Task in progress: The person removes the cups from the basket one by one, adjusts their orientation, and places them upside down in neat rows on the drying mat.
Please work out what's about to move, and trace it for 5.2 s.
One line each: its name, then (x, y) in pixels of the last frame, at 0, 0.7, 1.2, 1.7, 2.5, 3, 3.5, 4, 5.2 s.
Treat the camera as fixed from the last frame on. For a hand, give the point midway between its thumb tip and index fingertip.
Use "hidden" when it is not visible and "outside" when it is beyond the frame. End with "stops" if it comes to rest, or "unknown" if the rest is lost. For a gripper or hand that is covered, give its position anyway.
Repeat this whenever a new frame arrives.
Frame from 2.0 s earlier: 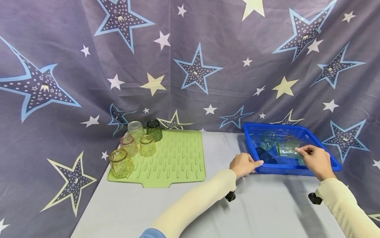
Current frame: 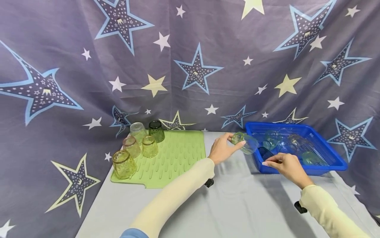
light green glass cup: (245, 142) (206, 144) (190, 152) (171, 157) (151, 159) (145, 163) stops
left hand: (235, 138) (201, 141) (185, 148) (166, 154) (144, 157) (138, 160) (137, 161) (145, 154) (215, 159)

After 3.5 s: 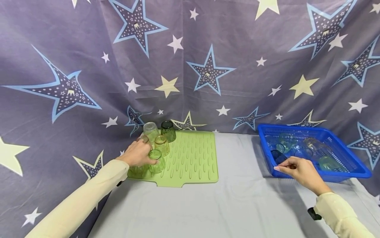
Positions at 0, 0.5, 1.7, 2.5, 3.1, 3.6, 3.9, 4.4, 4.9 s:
left hand: (149, 159) (157, 153) (225, 160) (268, 165) stops
right hand: (271, 167) (271, 167) (273, 161) (281, 157) (297, 155) (322, 163) (310, 161) (288, 165) (286, 164)

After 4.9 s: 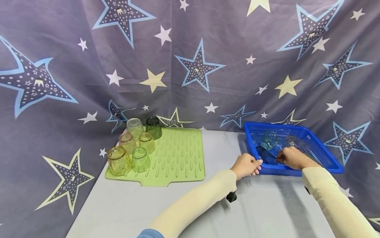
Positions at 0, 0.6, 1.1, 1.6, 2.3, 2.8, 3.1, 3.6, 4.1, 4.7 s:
smoky gray glass cup: (267, 156) (269, 155) (281, 148) (282, 147) (269, 150) (264, 152) (260, 152) (235, 142) (209, 139) (186, 132)
left hand: (255, 164) (256, 164) (255, 164) (252, 164) (251, 152) (249, 150) (243, 147) (219, 137) (196, 132) (176, 124)
right hand: (271, 161) (273, 154) (286, 152) (285, 153) (274, 157) (268, 159) (263, 159) (258, 165) stops

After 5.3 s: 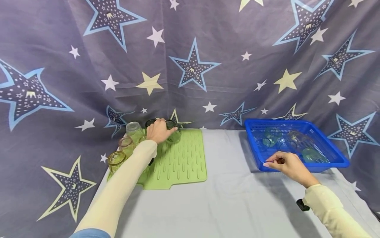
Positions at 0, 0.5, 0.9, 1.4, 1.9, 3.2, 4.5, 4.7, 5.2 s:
pale blue glass cup: (281, 135) (281, 135) (281, 135) (281, 135) (281, 135) (281, 135) hidden hidden (271, 133)
left hand: (167, 126) (166, 129) (166, 130) (165, 132) (173, 126) (258, 162) stops
right hand: (259, 163) (259, 163) (259, 163) (259, 163) (259, 163) (262, 161) (270, 143) (264, 143) (261, 143)

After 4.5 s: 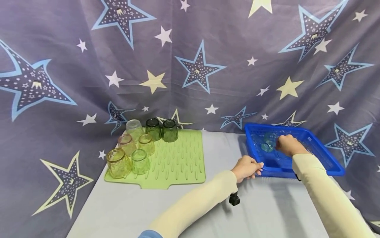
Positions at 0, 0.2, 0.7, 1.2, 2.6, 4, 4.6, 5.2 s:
pale blue glass cup: hidden hidden (272, 138) (269, 138) (276, 145) (267, 153) (258, 150) (234, 147)
left hand: (257, 166) (256, 167) (256, 167) (256, 167) (257, 167) (248, 149) (242, 143) (220, 138)
right hand: (270, 148) (264, 147) (261, 148) (262, 143) (283, 150) (272, 161) (265, 166) (262, 169)

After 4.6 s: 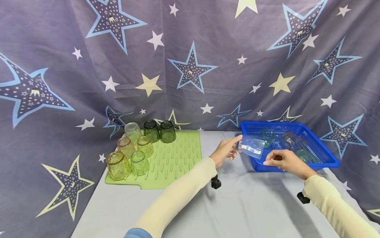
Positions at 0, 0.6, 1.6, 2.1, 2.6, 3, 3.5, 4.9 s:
pale blue glass cup: (252, 146) (228, 144) (184, 143) (170, 143) (165, 145) stops
left hand: (236, 140) (215, 136) (176, 135) (163, 138) (160, 140) (161, 141) (161, 136) (235, 156)

